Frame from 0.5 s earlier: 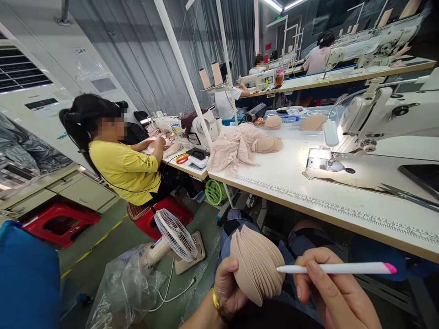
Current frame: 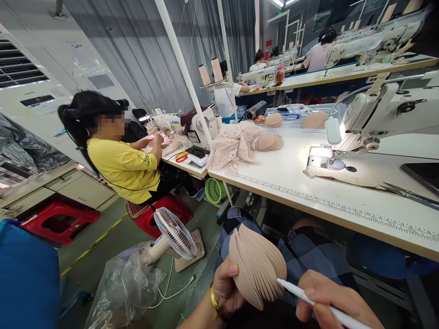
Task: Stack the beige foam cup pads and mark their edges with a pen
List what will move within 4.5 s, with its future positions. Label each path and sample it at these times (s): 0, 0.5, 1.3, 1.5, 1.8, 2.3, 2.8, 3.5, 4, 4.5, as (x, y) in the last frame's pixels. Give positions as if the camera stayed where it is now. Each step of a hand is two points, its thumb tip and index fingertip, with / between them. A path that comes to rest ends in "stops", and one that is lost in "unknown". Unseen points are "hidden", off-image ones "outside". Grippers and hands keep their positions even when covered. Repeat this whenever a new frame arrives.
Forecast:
white marking pen with pink end: (344, 274) (349, 279) (334, 266) (335, 267) (334, 265) (323, 264) (328, 268) (324, 270) (323, 271) (322, 274)
left hand: (238, 267)/(259, 251) (237, 267)/(260, 245) (240, 260)/(262, 247) (239, 260)/(261, 246) (242, 259)/(262, 245) (244, 259)/(264, 250) (246, 260)/(263, 242) (248, 260)/(266, 246) (245, 257)/(262, 244) (243, 254)/(264, 242)

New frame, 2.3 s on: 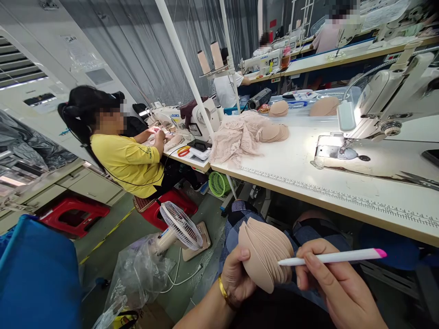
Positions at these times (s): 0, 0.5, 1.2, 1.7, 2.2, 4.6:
stack of beige foam cup pads: (266, 254) (265, 254) (266, 254) (265, 254) (264, 253) (305, 120)
white marking pen with pink end: (332, 258) (337, 262) (334, 264) (332, 265) (330, 267) outside
left hand: (248, 251)/(269, 242) (250, 253)/(268, 234) (252, 253)/(271, 239) (249, 250)/(267, 237) (248, 247)/(268, 234) (304, 133)/(293, 129)
right hand: (311, 248)/(303, 267) (311, 255)/(300, 269) (307, 257)/(295, 268) (310, 260)/(298, 268) (308, 260)/(297, 271) outside

